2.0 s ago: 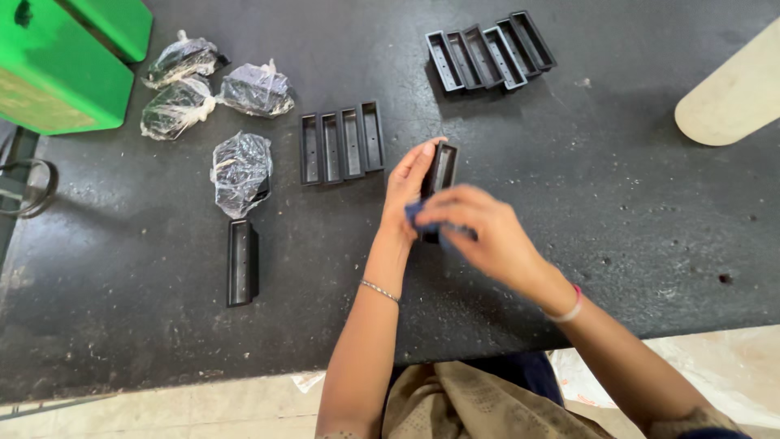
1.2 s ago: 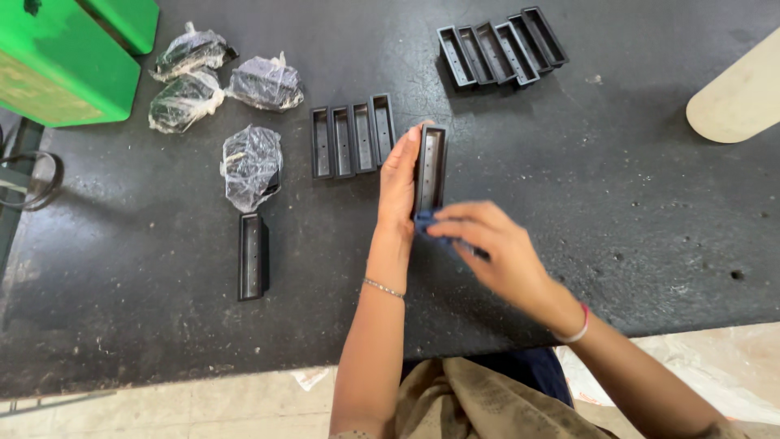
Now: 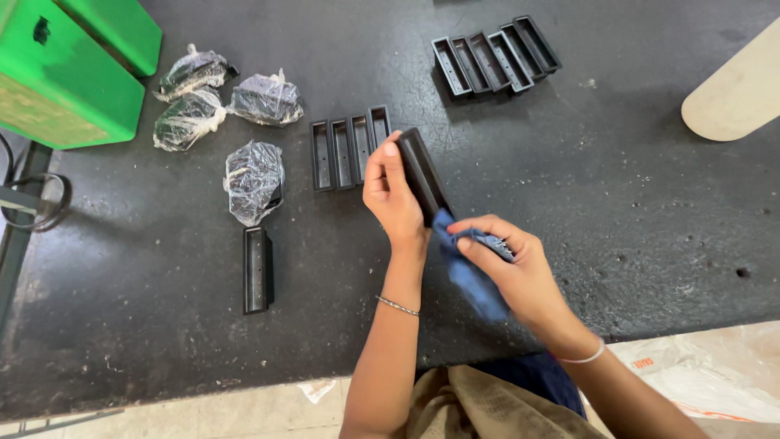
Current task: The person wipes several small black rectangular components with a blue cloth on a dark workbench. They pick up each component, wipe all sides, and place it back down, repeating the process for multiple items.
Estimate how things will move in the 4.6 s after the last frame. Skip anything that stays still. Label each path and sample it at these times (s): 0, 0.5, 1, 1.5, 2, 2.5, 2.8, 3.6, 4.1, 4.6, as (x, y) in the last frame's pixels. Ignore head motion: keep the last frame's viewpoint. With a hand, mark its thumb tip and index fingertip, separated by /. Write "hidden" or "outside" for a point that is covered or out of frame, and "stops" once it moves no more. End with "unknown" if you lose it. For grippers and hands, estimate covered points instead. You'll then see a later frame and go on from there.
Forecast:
blue cloth: (469, 266) (481, 174) (488, 174) (470, 274) (453, 193) (473, 252) (490, 243) (458, 171) (463, 231) (446, 186)
black rectangular component: (424, 177) (452, 193) (457, 203) (436, 191) (432, 191) (417, 180) (423, 185) (438, 179) (414, 166) (423, 168)
left hand: (388, 149)/(401, 137) (437, 153)/(440, 145) (444, 153)/(450, 151) (407, 144)/(424, 138) (408, 145)/(425, 140) (383, 151)/(390, 144) (382, 155)/(416, 143) (413, 147)/(433, 129) (377, 147)/(386, 121) (403, 152)/(409, 124)
right hand: (462, 244)/(452, 235) (478, 142)/(471, 129) (484, 161)/(478, 142) (487, 277)/(459, 270) (461, 200)/(447, 183) (462, 228)/(456, 218) (484, 221)/(473, 210) (465, 155)/(461, 130) (465, 240)/(453, 212) (448, 196)/(439, 161)

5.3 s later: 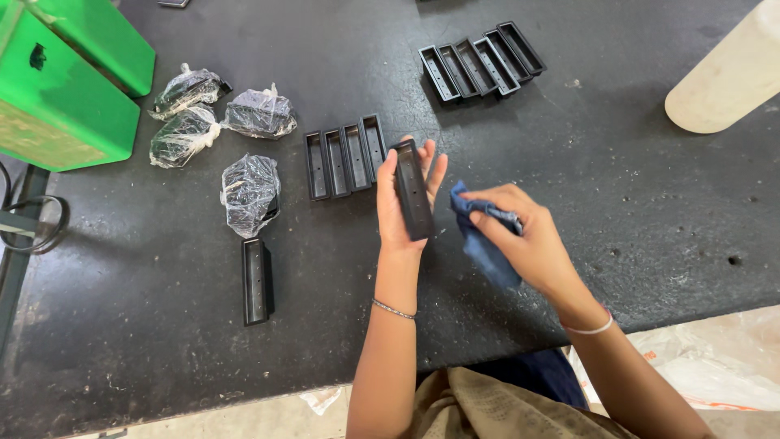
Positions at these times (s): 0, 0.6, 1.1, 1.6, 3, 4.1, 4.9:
blue cloth: (484, 238) (438, 182) (508, 228) (528, 152) (534, 153) (524, 159) (521, 160)
black rectangular component: (413, 190) (423, 202) (426, 195) (438, 203) (399, 142) (397, 139) (399, 133)
black rectangular component: (316, 166) (316, 166) (316, 166) (316, 166) (317, 162) (316, 154) (310, 149)
black rectangular component: (336, 162) (336, 162) (336, 162) (336, 162) (336, 157) (335, 151) (338, 144)
left hand: (388, 153)/(409, 141) (404, 154)/(430, 135) (406, 152)/(425, 139) (425, 163)/(431, 154) (421, 183)/(380, 141) (415, 171)/(376, 141) (412, 166)/(387, 133)
right hand: (477, 218)/(467, 197) (446, 194)/(426, 169) (501, 223)/(478, 212) (526, 131)/(520, 119) (533, 130)/(530, 117) (522, 139)/(517, 125) (518, 142)/(512, 128)

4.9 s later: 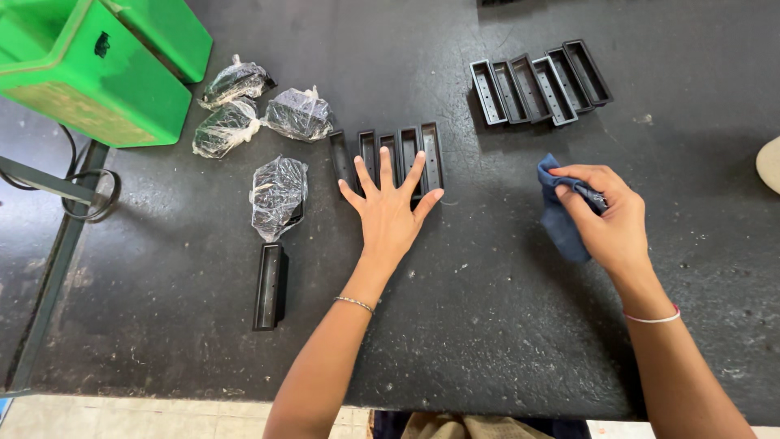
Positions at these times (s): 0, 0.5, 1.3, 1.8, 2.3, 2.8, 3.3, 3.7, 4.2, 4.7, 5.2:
blue cloth: (562, 210) (562, 213) (566, 211) (564, 212) (556, 212) (558, 199) (553, 221) (544, 219) (580, 181) (641, 157) hidden
black rectangular component: (431, 159) (435, 155) (434, 156) (433, 154) (433, 139) (451, 38) outside outside outside stops
black rectangular component: (339, 161) (340, 163) (349, 161) (348, 163) (353, 148) (373, 49) outside outside outside stops
black rectangular component: (368, 159) (372, 157) (368, 160) (368, 156) (372, 144) (390, 46) outside outside outside stops
black rectangular component: (388, 161) (390, 161) (391, 170) (389, 161) (394, 147) (409, 47) outside outside outside stops
black rectangular component: (409, 159) (412, 158) (412, 163) (412, 157) (414, 144) (427, 43) outside outside outside stops
left hand: (441, 194)/(420, 155) (442, 189)/(422, 150) (414, 208)/(376, 158) (442, 171)/(389, 144) (443, 162)/(399, 129) (452, 50)/(414, 25) outside outside (525, 43)/(512, 8) (633, 58)/(578, 14) (613, 58)/(581, 28)
right hand: (561, 190)/(557, 173) (563, 192)/(560, 175) (565, 189)/(563, 172) (565, 189)/(563, 174) (552, 197)/(548, 179) (565, 210)/(559, 185) (561, 239)/(557, 214) (549, 236)/(543, 211) (584, 194)/(580, 166) (638, 166)/(643, 144) (632, 176)/(636, 155)

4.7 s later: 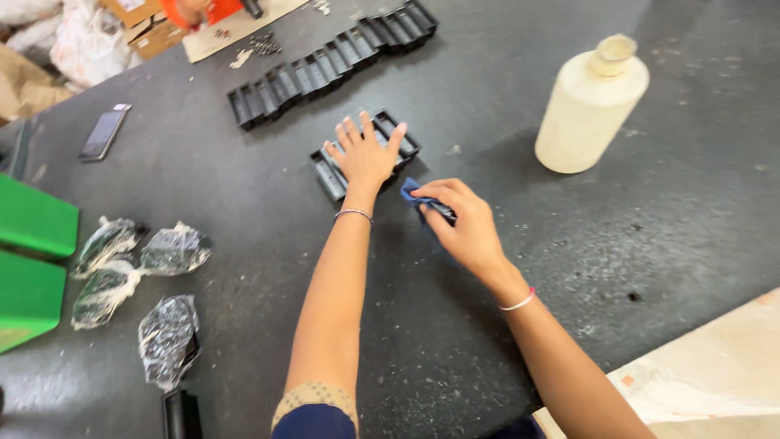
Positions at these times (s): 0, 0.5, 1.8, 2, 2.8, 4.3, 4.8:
blue cloth: (420, 201) hidden (438, 197) (439, 203) (450, 210) (414, 246) (253, 279)
black rectangular component: (327, 176) (327, 176) (327, 176) (327, 176) (343, 196) (279, 263) (284, 280)
left hand: (408, 120)/(359, 101) (408, 117)/(378, 102) (413, 139)/(378, 111) (412, 144)/(378, 116) (365, 139)/(327, 138) (243, 280)/(253, 289) (243, 275)/(255, 247)
right hand: (423, 208)/(416, 192) (430, 214)/(423, 198) (441, 194)/(435, 178) (440, 195)/(435, 180) (448, 188)/(443, 173) (405, 226)/(398, 214) (251, 270)/(233, 255)

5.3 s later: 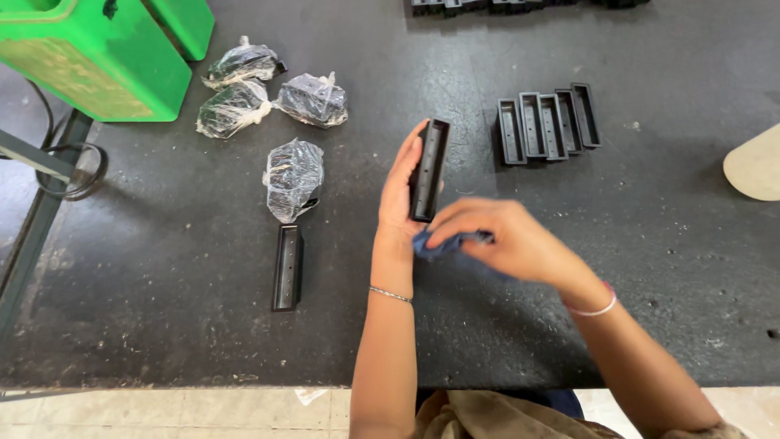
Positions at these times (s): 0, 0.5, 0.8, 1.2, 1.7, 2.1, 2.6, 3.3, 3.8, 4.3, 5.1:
blue cloth: (451, 248) (423, 214) (450, 137) (432, 210) (462, 232) (517, 176) (527, 178) (495, 247) (510, 158) (475, 214) (463, 240)
black rectangular component: (429, 171) (416, 168) (434, 179) (422, 170) (406, 155) (465, 166) (512, 184) (474, 175) (486, 198) (453, 177) (424, 160)
left hand: (415, 139)/(429, 121) (403, 140)/(417, 126) (420, 146)/(437, 132) (404, 145)/(414, 130) (382, 149)/(376, 129) (434, 145)/(444, 127) (488, 161)/(492, 144) (444, 144)/(460, 131) (472, 160)/(485, 152) (425, 152)/(432, 141) (391, 157)/(382, 139)
right hand: (469, 251)/(436, 242) (445, 225)/(421, 206) (467, 154)/(450, 135) (455, 216)/(432, 201) (453, 209)/(441, 193) (520, 154)/(518, 135) (532, 152)/(532, 135) (516, 247)/(490, 244) (538, 175)/(513, 162) (474, 200)/(469, 186) (456, 215)/(453, 200)

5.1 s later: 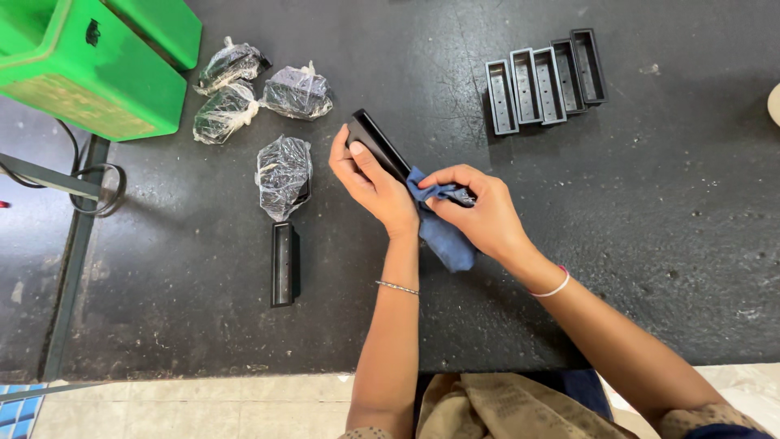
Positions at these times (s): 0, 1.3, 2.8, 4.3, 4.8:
blue cloth: (441, 226) (486, 167) (499, 160) (516, 151) (517, 150)
black rectangular component: (381, 149) (387, 152) (426, 160) (335, 242) (315, 247)
left hand: (356, 147)/(349, 128) (354, 142)/(364, 118) (411, 134)/(424, 111) (354, 243)/(320, 225) (326, 260)/(310, 255)
right hand: (432, 200)/(426, 184) (483, 143)/(485, 125) (498, 132)/(502, 115) (515, 121)/(526, 105) (517, 123)/(527, 107)

